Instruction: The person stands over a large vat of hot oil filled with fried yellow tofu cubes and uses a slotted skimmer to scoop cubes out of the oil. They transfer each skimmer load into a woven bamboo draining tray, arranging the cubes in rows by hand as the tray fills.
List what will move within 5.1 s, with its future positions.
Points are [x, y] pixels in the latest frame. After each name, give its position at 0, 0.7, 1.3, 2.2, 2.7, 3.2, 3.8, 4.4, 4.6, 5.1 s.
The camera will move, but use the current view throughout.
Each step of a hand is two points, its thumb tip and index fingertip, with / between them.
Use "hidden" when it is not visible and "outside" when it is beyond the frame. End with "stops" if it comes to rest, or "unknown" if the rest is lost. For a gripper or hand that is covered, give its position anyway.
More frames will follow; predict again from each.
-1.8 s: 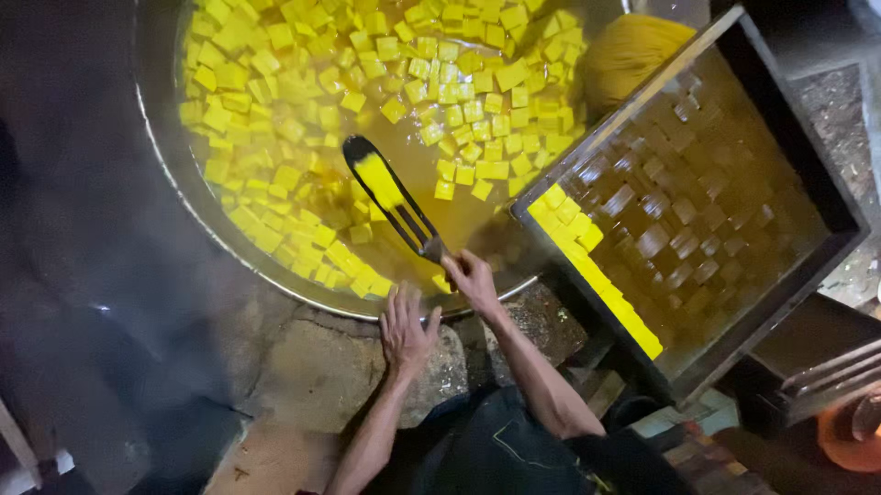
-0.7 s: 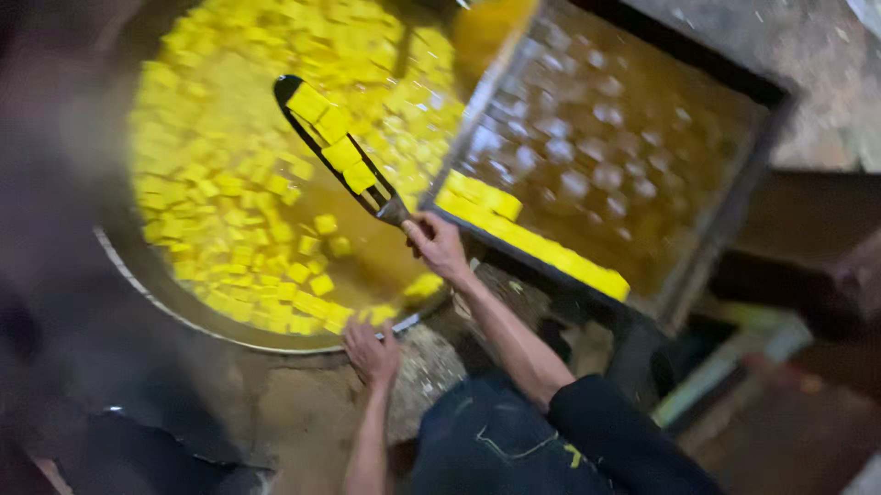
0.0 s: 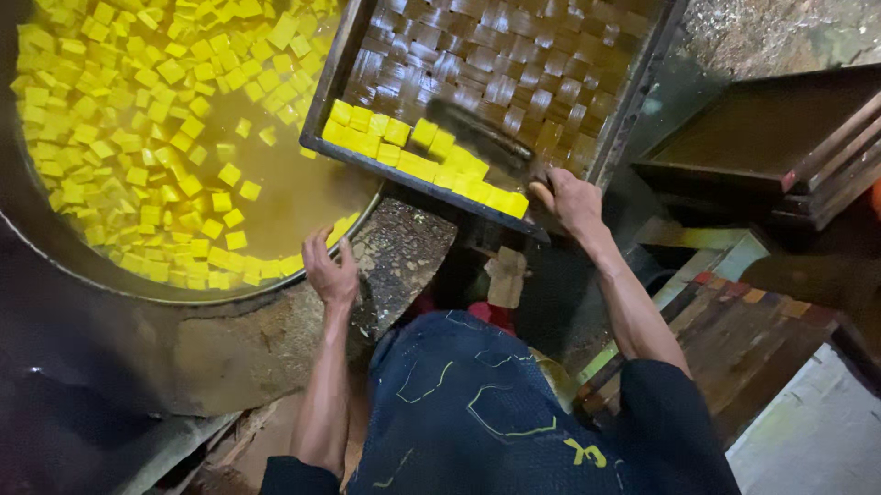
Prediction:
black slotted skimmer: [493, 144] [572, 176] [323, 186] [220, 104] [536, 191] [553, 194] [638, 218] [269, 176] [276, 193] [244, 180]
batch of yellow tofu cubes: hidden hidden hidden [188, 75] [508, 166] [509, 196] [499, 190] hidden hidden hidden
left hand: [345, 241]/[329, 229] [437, 138]/[427, 124] [292, 254]/[264, 248] [305, 278]/[282, 271] [306, 263]/[290, 257] [417, 219]/[408, 205] [517, 241]/[534, 223] [311, 251]/[285, 243] [315, 252]/[286, 242] [323, 266]/[301, 256]
right hand: [530, 189]/[545, 182] [586, 239]/[582, 242] [355, 199]/[375, 193] [277, 158]/[293, 149] [580, 231]/[594, 225] [599, 229]/[619, 224] [650, 280]/[669, 279] [323, 201]/[337, 201] [303, 207]/[326, 200] [301, 212]/[315, 207]

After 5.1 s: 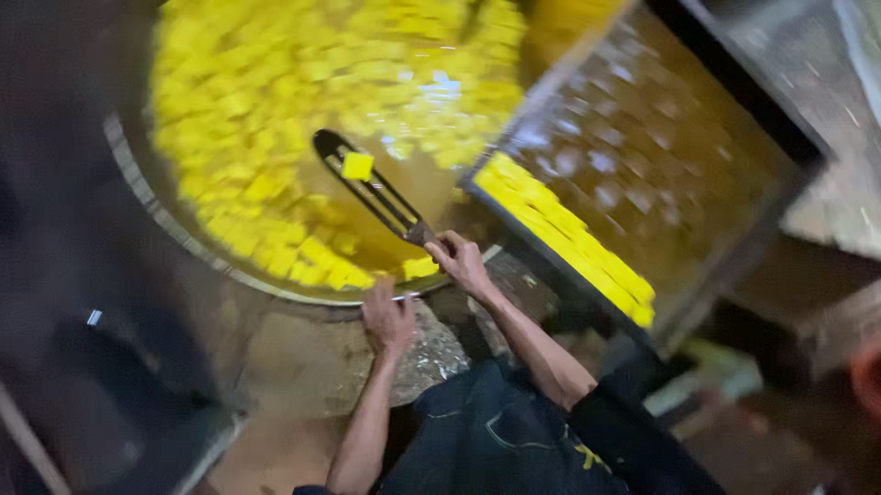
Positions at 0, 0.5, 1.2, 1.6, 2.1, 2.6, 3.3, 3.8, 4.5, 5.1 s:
black slotted skimmer: [377, 194] [673, 321] [690, 363] [682, 362] [688, 336] [430, 209] [394, 165] [360, 153] [409, 170] [386, 108]
single yellow tofu cube: [358, 166] [656, 272] [626, 312] [623, 302] [644, 309] hidden hidden hidden hidden hidden
batch of yellow tofu cubes: hidden hidden hidden hidden hidden hidden hidden [346, 138] [406, 167] [380, 93]
left hand: [409, 295]/[388, 277] [419, 291]/[408, 272] [600, 320]/[621, 271] [612, 297]/[621, 286] [621, 326]/[627, 295] [396, 278]/[385, 267] [411, 291]/[392, 279] [409, 290]/[390, 278] [407, 293]/[391, 282] [395, 298]/[381, 286]
right hand: [425, 245]/[432, 241] [669, 389]/[674, 388] [680, 422]/[678, 425] [671, 422]/[669, 423] [680, 401]/[675, 401] [483, 265]/[482, 266] [404, 184]/[420, 185] [373, 174]/[387, 176] [424, 208]/[442, 212] [415, 175]/[421, 174]

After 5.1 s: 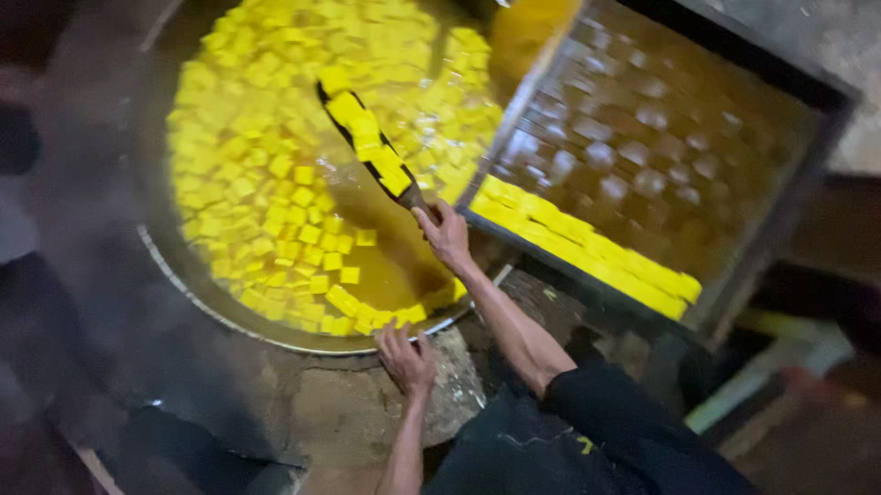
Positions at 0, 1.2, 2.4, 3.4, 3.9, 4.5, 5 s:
black slotted skimmer: [373, 151] [569, 200] [400, 215] [415, 207] [331, 147] [646, 235] [714, 248]
batch of yellow tofu cubes: [366, 138] [557, 207] [554, 185] [554, 185] [554, 185] hidden hidden
batch of yellow tofu cubes: hidden hidden hidden [413, 208] [321, 130] [642, 228] [656, 247]
left hand: [421, 332]/[406, 322] [508, 178]/[511, 154] [414, 327]/[387, 312] [417, 331]/[389, 317] [410, 330]/[383, 318] [433, 311]/[416, 295] [567, 266]/[562, 245]
right hand: [415, 209]/[422, 206] [612, 253]/[627, 246] [428, 234]/[445, 229] [437, 235]/[453, 234] [370, 194]/[377, 194] [701, 291]/[713, 283] [752, 309]/[776, 309]

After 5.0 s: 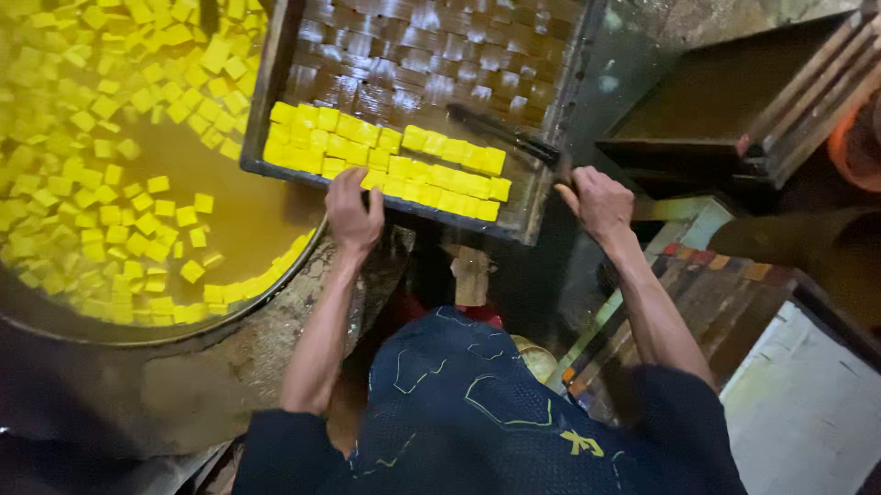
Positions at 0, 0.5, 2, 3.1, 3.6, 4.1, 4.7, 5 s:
black slotted skimmer: [512, 138] [551, 188] [164, 115] [602, 214] [567, 153] [252, 210] [203, 220] [169, 238]
left hand: [375, 189]/[362, 169] [444, 166]/[447, 146] [292, 292]/[259, 284] [522, 189]/[521, 156] [461, 173]/[459, 136] [242, 277]/[197, 274] [265, 284]/[233, 281] [262, 284]/[228, 281]
right hand: [557, 188]/[577, 182] [580, 238]/[603, 233] [242, 173]/[252, 178] [616, 279]/[623, 281] [583, 227]/[585, 229] [305, 221]/[322, 212] [224, 227]/[242, 216] [197, 248]/[225, 248]

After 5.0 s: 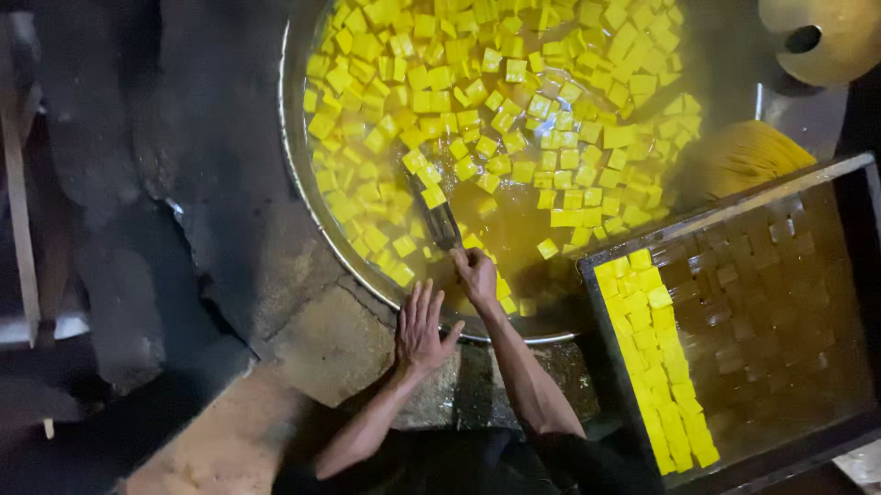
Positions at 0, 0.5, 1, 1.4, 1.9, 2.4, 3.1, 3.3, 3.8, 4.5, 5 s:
black slotted skimmer: [434, 206] [431, 155] [664, 295] [701, 314] [693, 343] [614, 251] [483, 267] [479, 217] [467, 168] [572, 230] [682, 371]
batch of yellow tofu cubes: [424, 177] [418, 121] [663, 265] [658, 276] [666, 298] [678, 289] [678, 289] [678, 289] [678, 289] [678, 289] hidden
batch of yellow tofu cubes: hidden hidden hidden hidden hidden hidden hidden hidden [451, 140] [574, 200] [686, 348]
left hand: [461, 324]/[438, 289] [454, 323]/[432, 291] [440, 318]/[430, 293] [539, 278]/[543, 257] [669, 280]/[688, 259] [495, 292]/[481, 262] [448, 324]/[426, 291] [449, 327]/[428, 297] [447, 327]/[425, 298] [419, 315]/[405, 291] [583, 349]/[589, 330]
right hand: [449, 244]/[455, 255] [444, 207]/[452, 209] [666, 375]/[671, 374] [682, 371]/[693, 379] [679, 406]/[693, 410] [612, 343]/[611, 334] [497, 299]/[499, 313] [486, 250]/[486, 268] [477, 192]/[492, 198] [581, 320]/[591, 311] [689, 433]/[701, 433]

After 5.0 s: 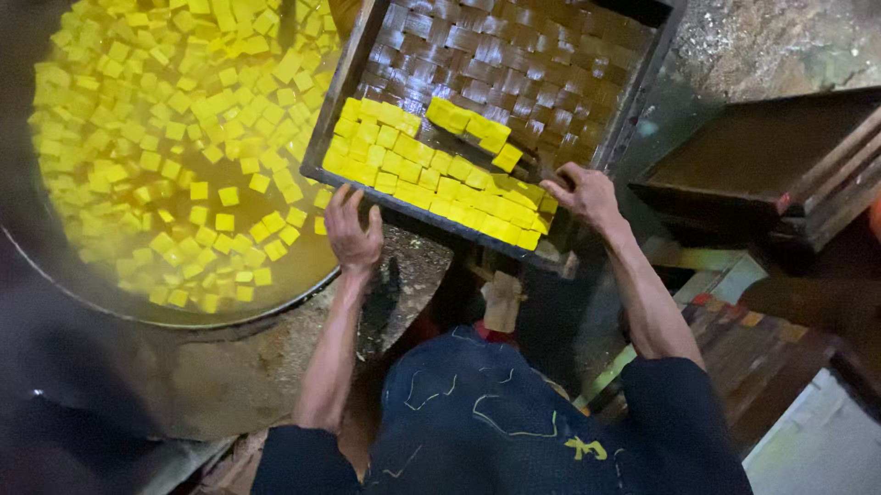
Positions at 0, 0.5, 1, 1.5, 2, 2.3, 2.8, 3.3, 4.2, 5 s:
black slotted skimmer: [493, 148] [502, 150] [473, 97] [279, 205] [198, 176] [146, 170] [488, 165] [590, 179] [633, 174] [631, 212]
wood-framed woven bamboo tray: [496, 110] [496, 110] [496, 110] [496, 110] [496, 110] [496, 110] [496, 110] [496, 110] [496, 110] [490, 127]
batch of yellow tofu cubes: [474, 131] [471, 151] hidden hidden hidden hidden hidden hidden hidden hidden
batch of yellow tofu cubes: hidden hidden hidden hidden [154, 175] [104, 158] [465, 153] [545, 170] [536, 189] [536, 189]
left hand: [376, 208]/[358, 191] [426, 132]/[422, 95] [348, 179]/[330, 144] [311, 277]/[276, 264] [317, 286]/[289, 275] [320, 294]/[291, 281] [307, 257]/[290, 245] [467, 186]/[460, 164] [490, 166]/[489, 139] [325, 153]/[306, 140]
right hand: [544, 185]/[562, 176] [550, 200]/[565, 193] [507, 179]/[518, 171] [316, 220]/[339, 220] [226, 183]/[247, 173] [202, 194]/[216, 197] [539, 222]/[554, 215] [636, 225]/[661, 226] [573, 240]/[586, 248] [587, 258]/[586, 266]

